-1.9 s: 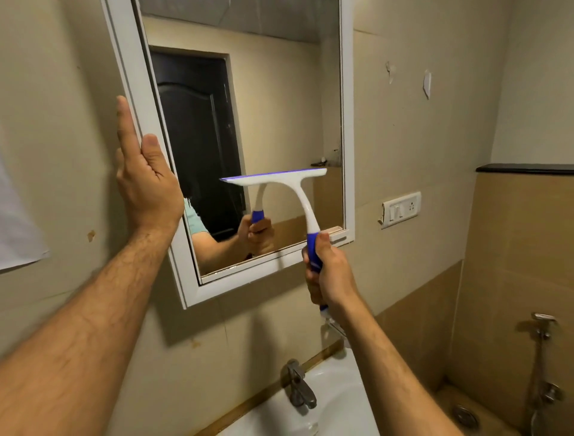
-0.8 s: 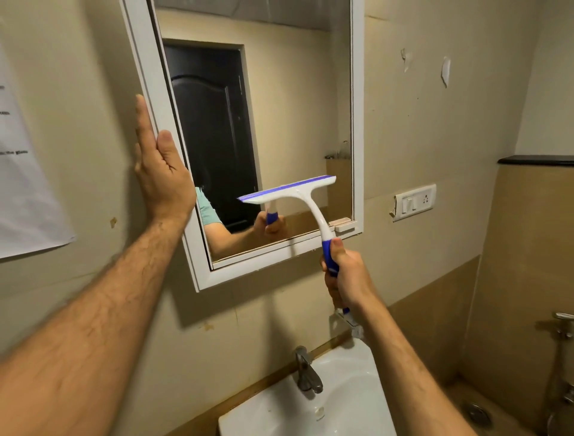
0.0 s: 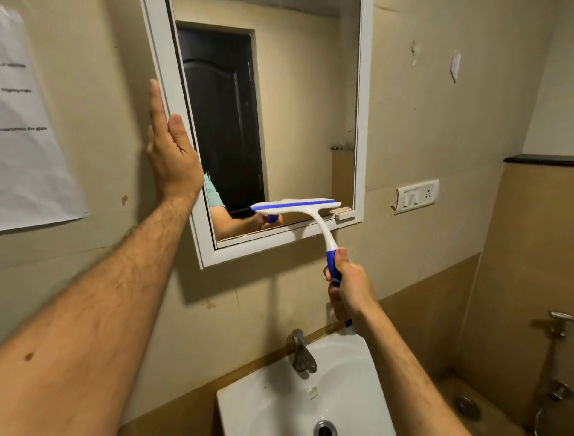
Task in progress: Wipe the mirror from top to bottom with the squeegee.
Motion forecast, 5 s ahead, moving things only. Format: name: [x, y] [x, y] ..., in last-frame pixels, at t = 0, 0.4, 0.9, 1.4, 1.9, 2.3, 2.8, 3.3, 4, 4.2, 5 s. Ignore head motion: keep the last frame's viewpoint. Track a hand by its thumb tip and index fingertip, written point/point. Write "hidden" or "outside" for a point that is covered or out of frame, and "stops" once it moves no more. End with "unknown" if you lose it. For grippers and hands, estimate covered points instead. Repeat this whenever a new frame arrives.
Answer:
white and blue squeegee: [327, 236] [321, 252] [294, 264] [283, 252] [288, 265] [290, 260] [324, 89] [345, 44] [349, 111] [348, 91] [346, 138]
left hand: [169, 112]/[149, 84] [171, 118]/[149, 91] [170, 115]/[150, 90] [170, 121]/[150, 98] [173, 122]/[152, 99] [169, 117]/[150, 92] [167, 65]/[143, 33] outside outside outside [265, 149]/[278, 159]
right hand: [341, 247]/[324, 278] [333, 258]/[322, 292] [307, 271]/[295, 306] [296, 261]/[279, 296] [299, 269]/[286, 307] [302, 265]/[292, 303] [335, 97]/[312, 137] [358, 48]/[335, 89] [357, 117]/[339, 140] [356, 97]/[339, 120] [352, 146]/[337, 170]

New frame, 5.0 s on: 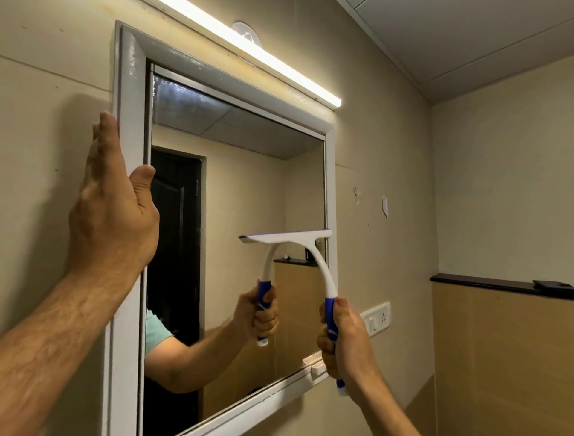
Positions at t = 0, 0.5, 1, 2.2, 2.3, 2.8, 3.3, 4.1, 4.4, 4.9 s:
white and blue squeegee: [328, 283] [328, 297] [323, 298] [331, 315] [330, 337] [331, 345] [348, 378] [339, 390] [340, 380] [342, 420]
left hand: [224, 281]/[239, 293] [148, 177]/[100, 124] [140, 192]/[97, 143] [131, 216]/[97, 170] [133, 217]/[97, 171] [130, 220]/[97, 175] [129, 225]/[94, 182] [125, 239]/[90, 199] [123, 241]/[91, 202] [123, 248]/[90, 211]
right hand: [340, 296]/[318, 318] [339, 310]/[318, 332] [333, 316]/[313, 336] [340, 328]/[324, 353] [341, 351]/[323, 380] [342, 357]/[324, 387] [359, 390]/[349, 425] [349, 405]/outside [353, 395]/[340, 426] [355, 433]/outside

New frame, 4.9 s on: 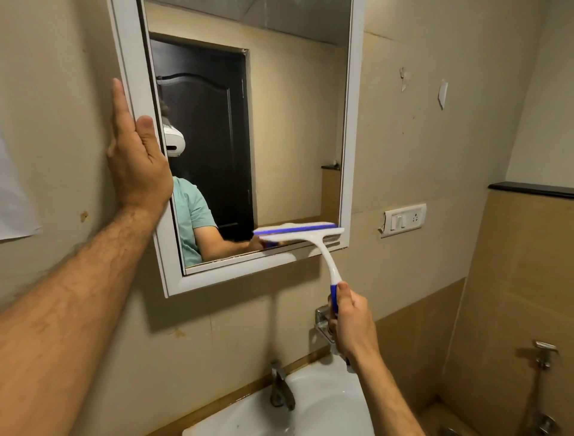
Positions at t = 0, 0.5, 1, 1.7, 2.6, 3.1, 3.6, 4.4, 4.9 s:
white and blue squeegee: [333, 271] [331, 279] [308, 292] [281, 300] [262, 252] [263, 257] [259, 225] [264, 294] [270, 303]
left hand: [137, 114]/[108, 82] [138, 120]/[111, 89] [138, 133]/[113, 105] [143, 152]/[126, 123] [144, 155]/[127, 126] [144, 158]/[127, 130] [140, 159]/[122, 130] stops
right hand: [341, 280]/[328, 305] [341, 286]/[329, 312] [315, 302]/[306, 330] [287, 311]/[281, 340] [267, 264]/[257, 293] [269, 269]/[259, 296] [264, 237]/[250, 263] [270, 307]/[259, 332] [280, 313]/[271, 344]

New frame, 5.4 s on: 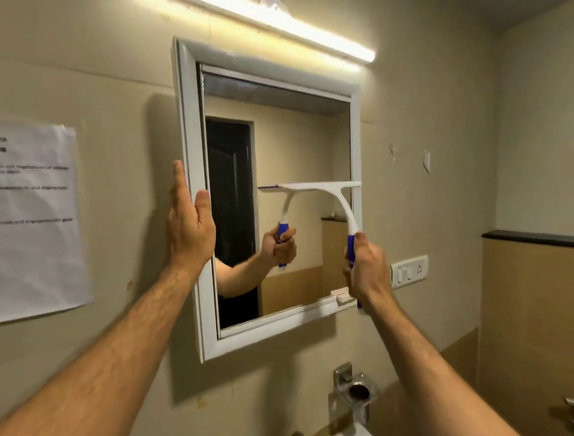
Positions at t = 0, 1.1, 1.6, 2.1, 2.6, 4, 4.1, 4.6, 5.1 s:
white and blue squeegee: [352, 224] [348, 275] [350, 320] [342, 346] [306, 307] [285, 279] [285, 288] [293, 355] [293, 324]
left hand: [201, 190]/[176, 161] [195, 162]/[174, 134] [199, 171]/[175, 144] [199, 189]/[176, 163] [188, 216]/[179, 192] [192, 232]/[183, 209] [191, 233]/[183, 211] [189, 237]/[183, 214] [188, 237]/[182, 215]
right hand: [360, 230]/[343, 251] [354, 284]/[340, 304] [357, 331]/[346, 351] [352, 351]/[342, 378] [315, 318]/[305, 346] [294, 293]/[280, 315] [293, 302]/[280, 325] [304, 372]/[296, 399] [305, 338]/[294, 364]

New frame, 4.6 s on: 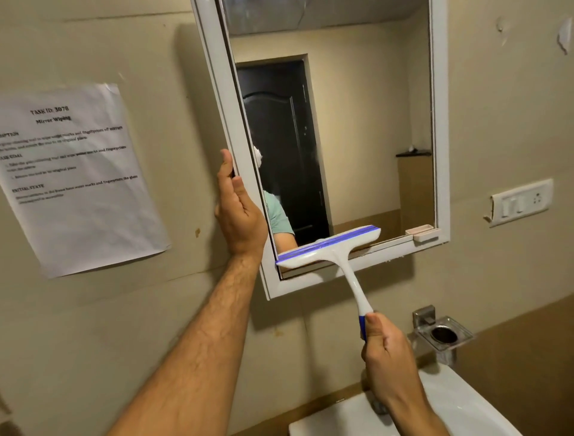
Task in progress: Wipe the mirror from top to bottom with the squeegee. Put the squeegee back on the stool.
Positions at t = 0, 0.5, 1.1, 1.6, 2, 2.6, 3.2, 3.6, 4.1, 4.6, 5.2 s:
white and blue squeegee: [359, 297] [357, 264] [363, 302] [359, 284] [364, 301] [358, 279] [361, 250] [358, 252] [365, 301] [380, 295] [234, 404]
left hand: [235, 179]/[225, 155] [233, 179]/[224, 156] [235, 180]/[224, 157] [233, 182]/[225, 159] [232, 185]/[224, 161] [234, 186]/[226, 163] [236, 187]/[227, 164] [235, 189]/[225, 166] [234, 190]/[224, 167] [234, 232]/[228, 206] [154, 405]/[149, 365]
right hand: [372, 314]/[364, 340] [371, 280]/[360, 305] [375, 318]/[369, 346] [373, 300]/[365, 326] [377, 319]/[376, 350] [369, 294]/[359, 318] [370, 265]/[358, 290] [369, 265]/[358, 290] [377, 313]/[370, 345] [396, 305]/[378, 348] [239, 423]/outside

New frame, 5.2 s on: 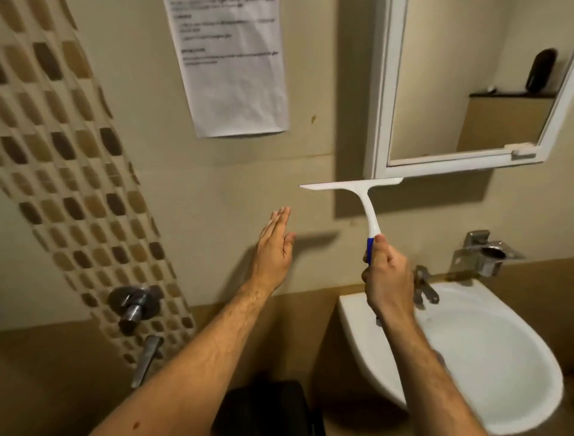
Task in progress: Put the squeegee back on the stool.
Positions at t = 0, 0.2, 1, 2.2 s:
white and blue squeegee: [373, 225] [313, 266] [245, 418] [268, 422]
left hand: [291, 231]/[285, 207] [247, 288]/[240, 262] outside/[172, 399] outside/[228, 420]
right hand: [382, 232]/[366, 262] [319, 276]/[309, 299] [246, 431]/outside [265, 435]/[265, 433]

